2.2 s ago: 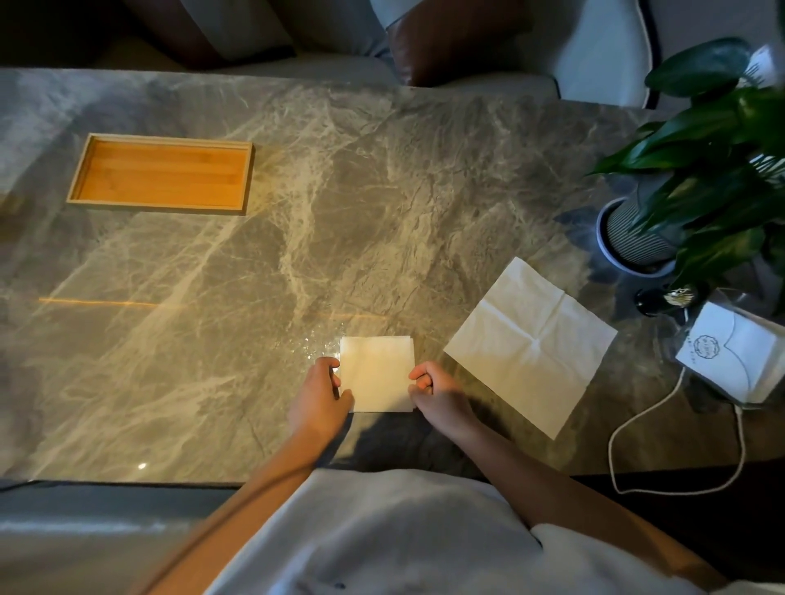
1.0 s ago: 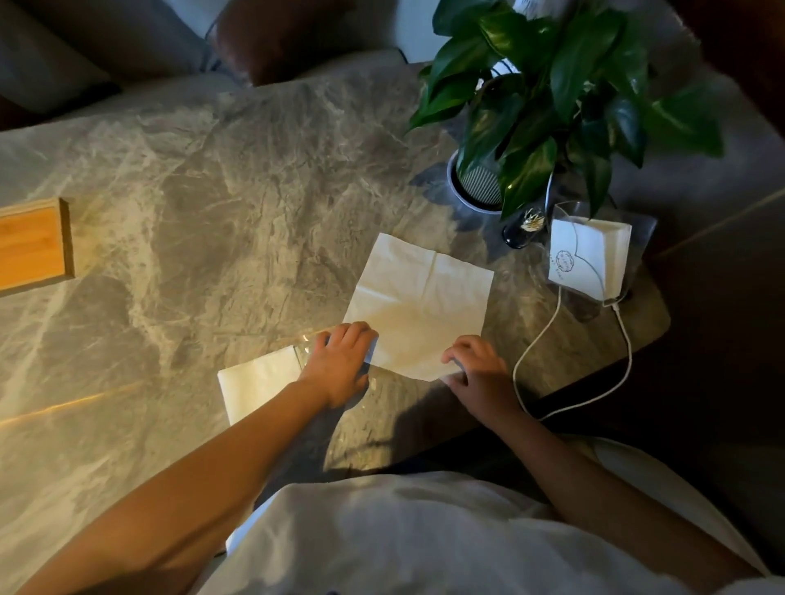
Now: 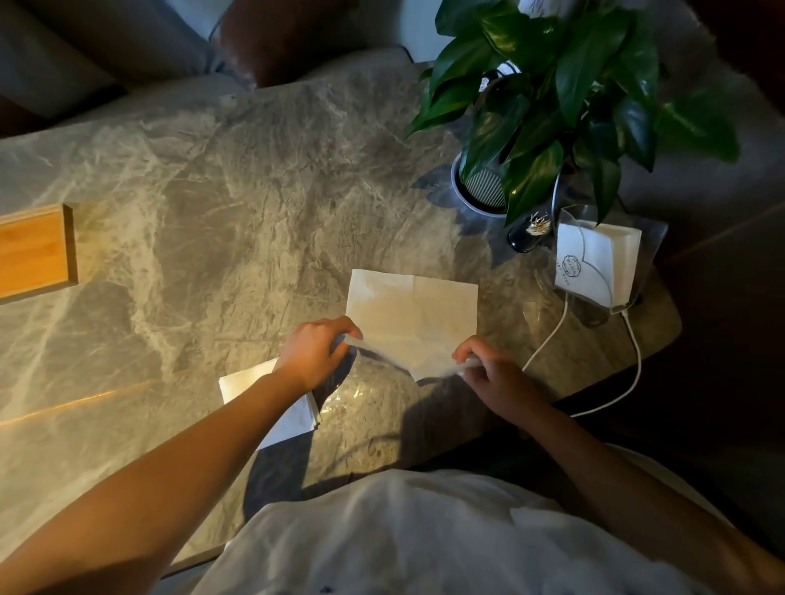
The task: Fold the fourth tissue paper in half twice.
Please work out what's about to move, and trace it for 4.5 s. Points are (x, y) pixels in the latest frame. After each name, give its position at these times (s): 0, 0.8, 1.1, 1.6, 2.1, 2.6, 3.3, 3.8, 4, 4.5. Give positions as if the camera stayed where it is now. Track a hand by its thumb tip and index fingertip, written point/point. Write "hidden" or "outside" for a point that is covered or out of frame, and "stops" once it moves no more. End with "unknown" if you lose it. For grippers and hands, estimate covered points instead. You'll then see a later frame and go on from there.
white tissue paper: (411, 329) (404, 330) (399, 331) (396, 332) (394, 329) (397, 334) (392, 347) (394, 373) (395, 360) (394, 360)
left hand: (343, 338)/(357, 335) (334, 344)/(331, 335) (327, 338)/(326, 333) (335, 342)/(321, 309) (343, 342)/(346, 305) (371, 362)/(377, 325) (369, 373)/(375, 349) (360, 383)/(374, 374) (361, 372)/(360, 376) (360, 383)/(357, 383)
right hand: (462, 368)/(459, 363) (465, 355)/(469, 338) (458, 355)/(467, 333) (455, 355)/(464, 320) (432, 364)/(426, 324) (410, 394)/(409, 367) (423, 382)/(420, 377) (432, 397)/(428, 387) (434, 384)/(431, 388) (429, 379)/(431, 379)

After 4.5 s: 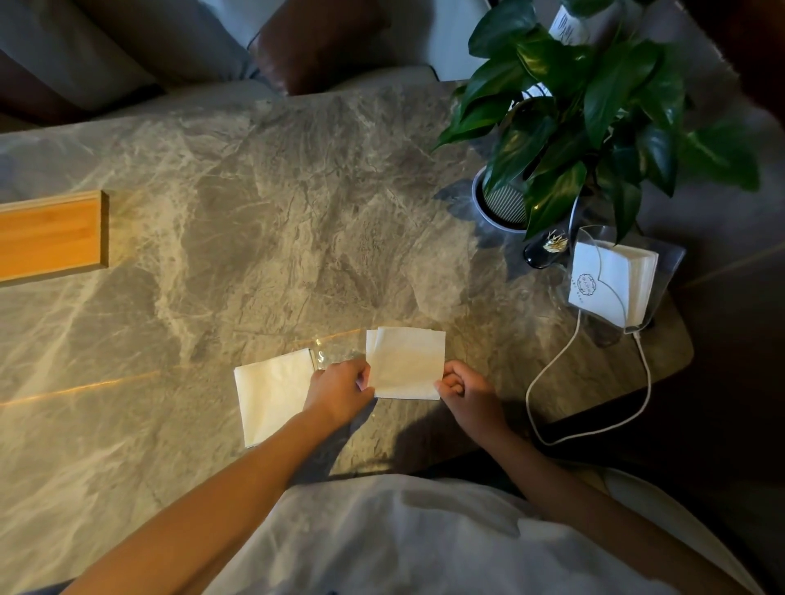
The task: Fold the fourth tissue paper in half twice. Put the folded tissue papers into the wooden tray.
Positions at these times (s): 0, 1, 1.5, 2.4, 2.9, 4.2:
white tissue paper: (406, 363) (396, 365) (398, 368) (401, 368) (399, 370) (283, 394)
left hand: (371, 383)/(368, 384) (393, 388)/(396, 344) (366, 395)/(367, 353) (379, 371)/(366, 352) (380, 373)/(388, 366) (248, 408)/(239, 388)
right hand: (438, 385)/(440, 385) (403, 369)/(395, 332) (425, 398)/(424, 342) (418, 393)/(420, 343) (423, 370)/(440, 340) (308, 380)/(310, 359)

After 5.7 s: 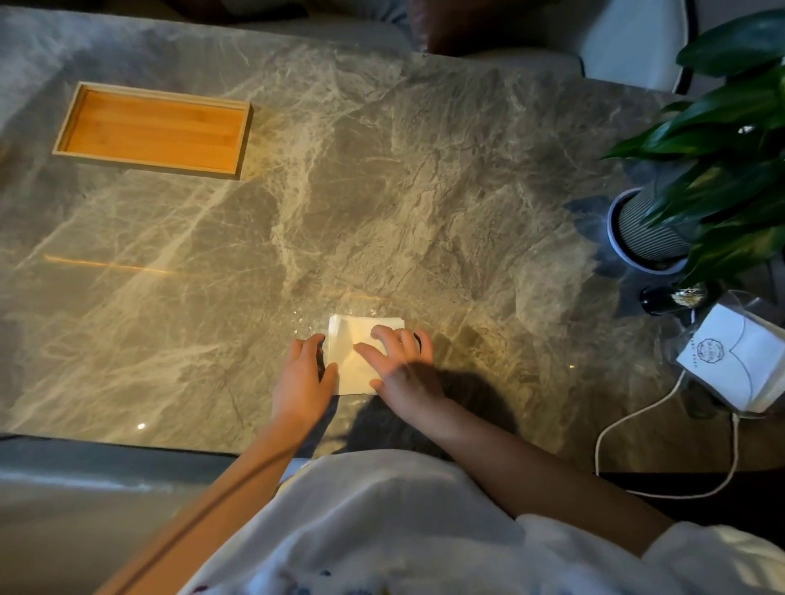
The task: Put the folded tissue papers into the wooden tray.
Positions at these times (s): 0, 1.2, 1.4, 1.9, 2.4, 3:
white tissue paper: (365, 353) (367, 350) (368, 348) (355, 336) (244, 284) (176, 139)
stack of folded white tissues: hidden (366, 353) (367, 352) (352, 340) (239, 287) (169, 140)
left hand: (331, 363)/(323, 335) (349, 349)/(338, 340) (353, 351)/(355, 349) (332, 344)/(338, 328) (213, 289)/(218, 279) (142, 134)/(158, 139)
right hand: (380, 389)/(363, 347) (383, 376)/(367, 338) (390, 377)/(367, 341) (390, 350)/(395, 339) (281, 294)/(265, 291) (208, 157)/(189, 139)

